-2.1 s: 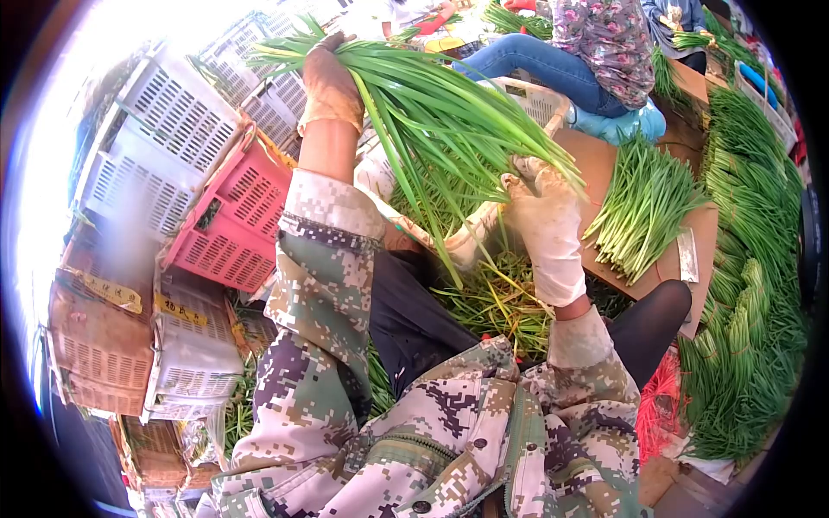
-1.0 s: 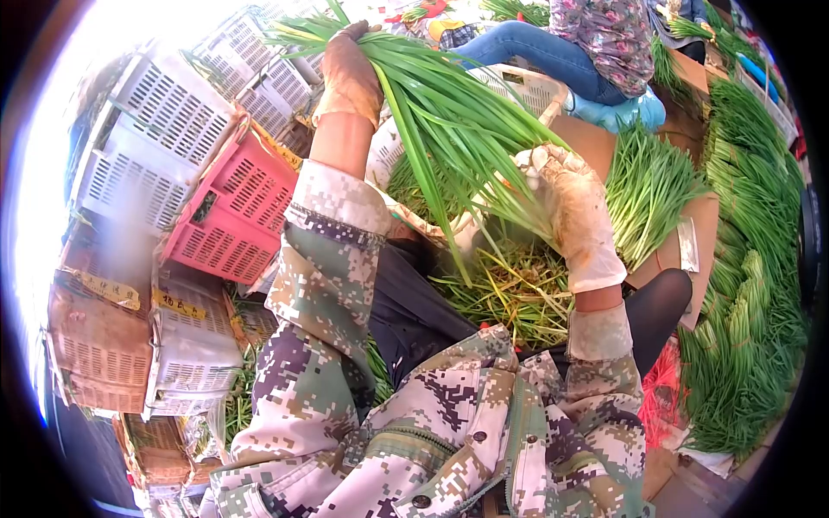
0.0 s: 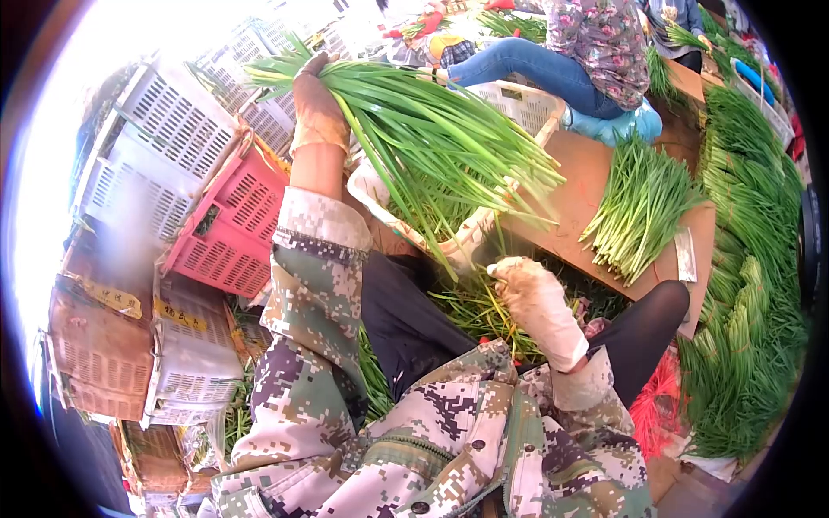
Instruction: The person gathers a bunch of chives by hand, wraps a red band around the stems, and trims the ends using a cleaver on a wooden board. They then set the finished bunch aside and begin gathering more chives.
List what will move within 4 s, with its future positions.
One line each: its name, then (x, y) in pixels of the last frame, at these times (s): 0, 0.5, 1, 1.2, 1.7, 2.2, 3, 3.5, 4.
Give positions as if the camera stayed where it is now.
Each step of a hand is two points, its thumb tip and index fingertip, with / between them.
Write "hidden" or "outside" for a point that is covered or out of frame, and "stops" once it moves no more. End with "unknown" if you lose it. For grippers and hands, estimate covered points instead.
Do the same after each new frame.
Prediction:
bunch of green chives: (408, 123) (408, 124) (432, 133) (442, 126) (427, 138) (415, 147) (399, 146) (394, 142) (396, 132)
left hand: (320, 50)/(340, 48) (320, 52)/(333, 52) (332, 57)/(365, 50) (332, 48)/(358, 50) (337, 57)/(356, 57) (332, 66)/(349, 67) (304, 75)/(321, 76) (301, 68)/(312, 71) (316, 58)/(328, 59)
right hand: (500, 284)/(495, 271) (549, 175)/(546, 159) (555, 171)/(559, 163) (530, 183)/(533, 175) (625, 238)/(626, 235) (606, 253)/(609, 254) (597, 212)/(599, 196) (590, 216)/(594, 197) (494, 221)/(501, 192)

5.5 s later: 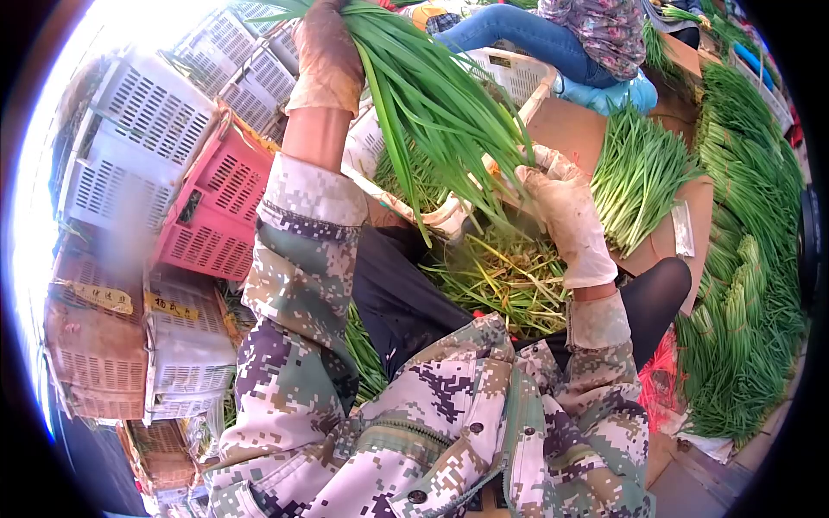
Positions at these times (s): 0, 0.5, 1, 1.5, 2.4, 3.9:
bunch of green chives: (414, 84) (421, 93) (431, 102) (422, 97) (417, 86) (386, 75)
left hand: outside outside outside outside (394, 5)/(400, 12) (291, 3)/(307, 1)
right hand: (520, 166)/(515, 149) (508, 194)/(500, 194) (524, 190)/(513, 177) (563, 196)/(559, 199) (460, 148)/(502, 74) (533, 217)/(529, 230)

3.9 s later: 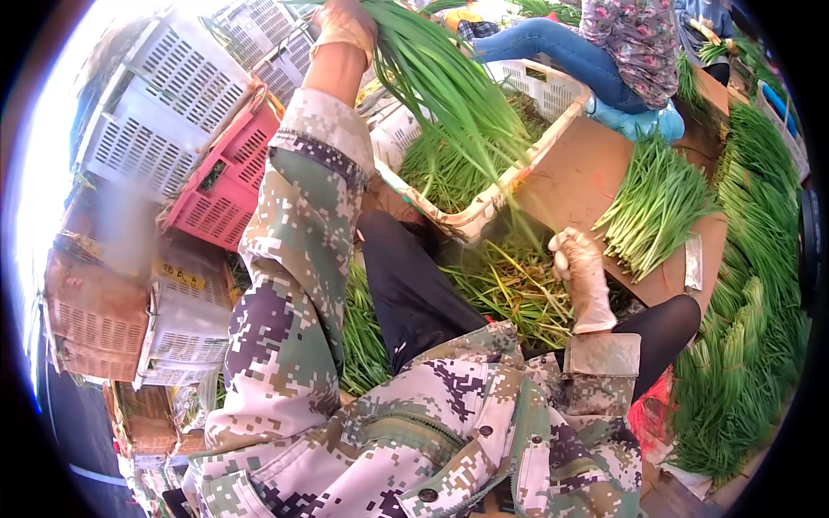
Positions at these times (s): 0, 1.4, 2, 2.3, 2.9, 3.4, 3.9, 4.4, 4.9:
bunch of green chives: (434, 71) (526, 158) (575, 154) (562, 176) (516, 198) (456, 265) (426, 228) (516, 165) (538, 180)
left hand: outside outside (501, 199)/(519, 174) (524, 255)/(549, 247) (499, 291)/(518, 279) (374, 254)/(384, 245) (335, 260)/(342, 236) (517, 240)/(535, 227) (540, 248)/(544, 244)
right hand: (562, 231)/(556, 243) (513, 96)/(550, 54) (573, 120)/(563, 110) (561, 140)/(554, 144) (515, 168)/(509, 170) (558, 270)/(562, 263) (597, 220)/(593, 214) (607, 212)/(599, 211) (615, 217)/(608, 219)

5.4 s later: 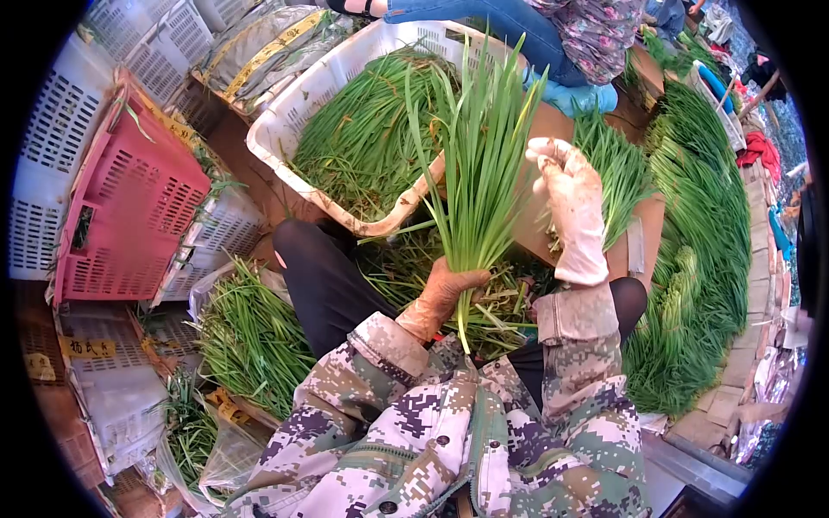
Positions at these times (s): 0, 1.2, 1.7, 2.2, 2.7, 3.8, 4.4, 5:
bunch of green chives: (479, 188) (456, 203) (454, 197) (467, 186) (461, 176) (473, 199) (483, 188) (481, 186)
left hand: (487, 271)/(485, 261) (480, 264)/(478, 256) (480, 268)/(477, 258) (486, 272)/(481, 256) (473, 263)/(463, 249) (486, 282)/(480, 265) stops
right hand: (540, 157)/(536, 144) (615, 191)/(597, 187) (511, 264)/(516, 250) (526, 210)/(514, 220) (489, 313)/(497, 282) (503, 156)/(518, 105) (505, 157)/(523, 118) (523, 147)/(528, 139)

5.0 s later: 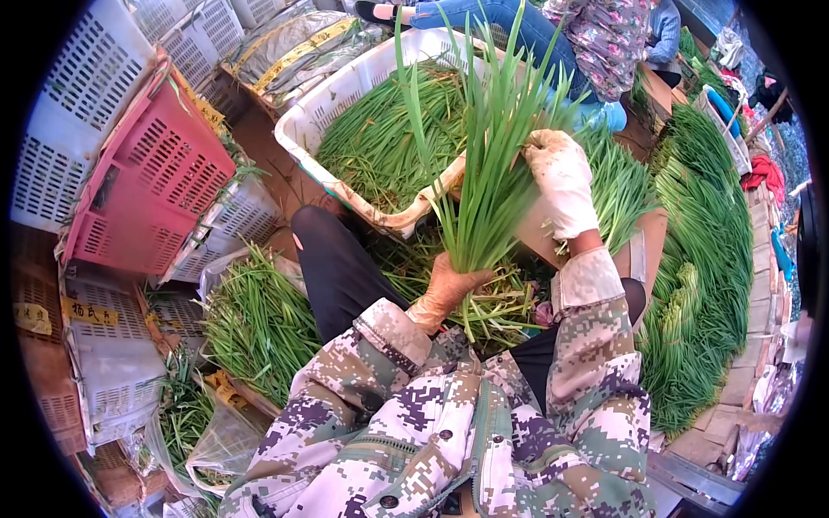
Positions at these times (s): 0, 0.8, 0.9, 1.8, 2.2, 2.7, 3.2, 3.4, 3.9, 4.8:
bunch of green chives: (490, 181) (464, 170) (459, 169) (448, 153) (456, 153) (462, 159) (468, 158) (450, 150) (427, 160) (442, 164)
left hand: (491, 269)/(486, 254) (481, 255)/(473, 245) (478, 254)/(470, 244) (455, 241)/(442, 223) (461, 242)/(448, 223) (461, 243)/(445, 218) (462, 241)/(444, 217) (457, 235)/(441, 215) (454, 235)/(443, 220) (457, 234)/(447, 223)
right hand: (528, 145)/(533, 138) (601, 222)/(605, 203) (617, 238)/(624, 220) (485, 258)/(487, 249) (468, 208)/(464, 207) (472, 110)/(458, 70) (480, 100)/(470, 99) (497, 110)/(487, 115) (532, 174)/(531, 169) (546, 181)/(548, 170)

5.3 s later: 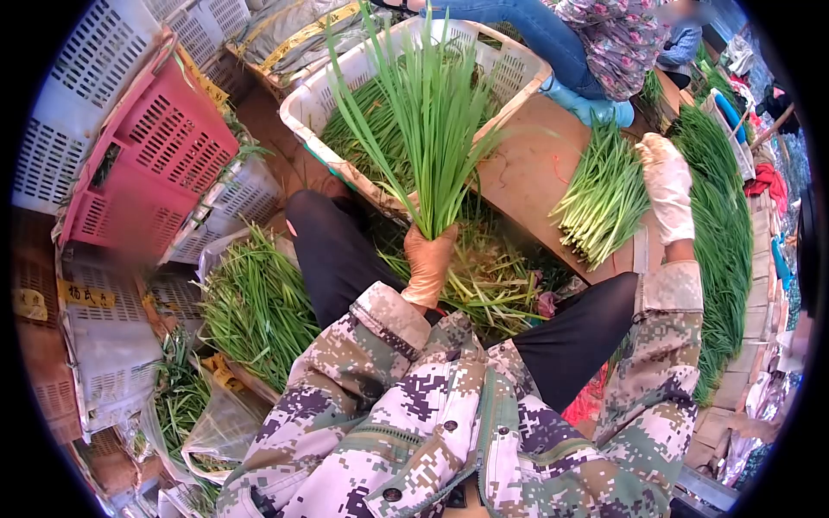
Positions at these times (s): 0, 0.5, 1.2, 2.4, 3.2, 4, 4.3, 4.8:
bunch of green chives: (434, 149) (427, 133) (535, 147) (575, 154) (570, 163) (531, 180) (535, 182) (550, 182)
left hand: (454, 220)/(443, 213) (439, 217)/(431, 208) (471, 238)/(459, 210) (496, 251)/(483, 211) (507, 273)/(501, 241) (490, 267)/(486, 247) (492, 268)/(494, 256) (495, 275)/(496, 252)
right hand: (644, 142)/(646, 134) (490, 295)/(501, 285) (494, 247)/(471, 197) (486, 226)/(495, 202) (506, 245)/(511, 208) (680, 238)/(668, 244) (766, 158)/(756, 138) (736, 99)/(715, 72)

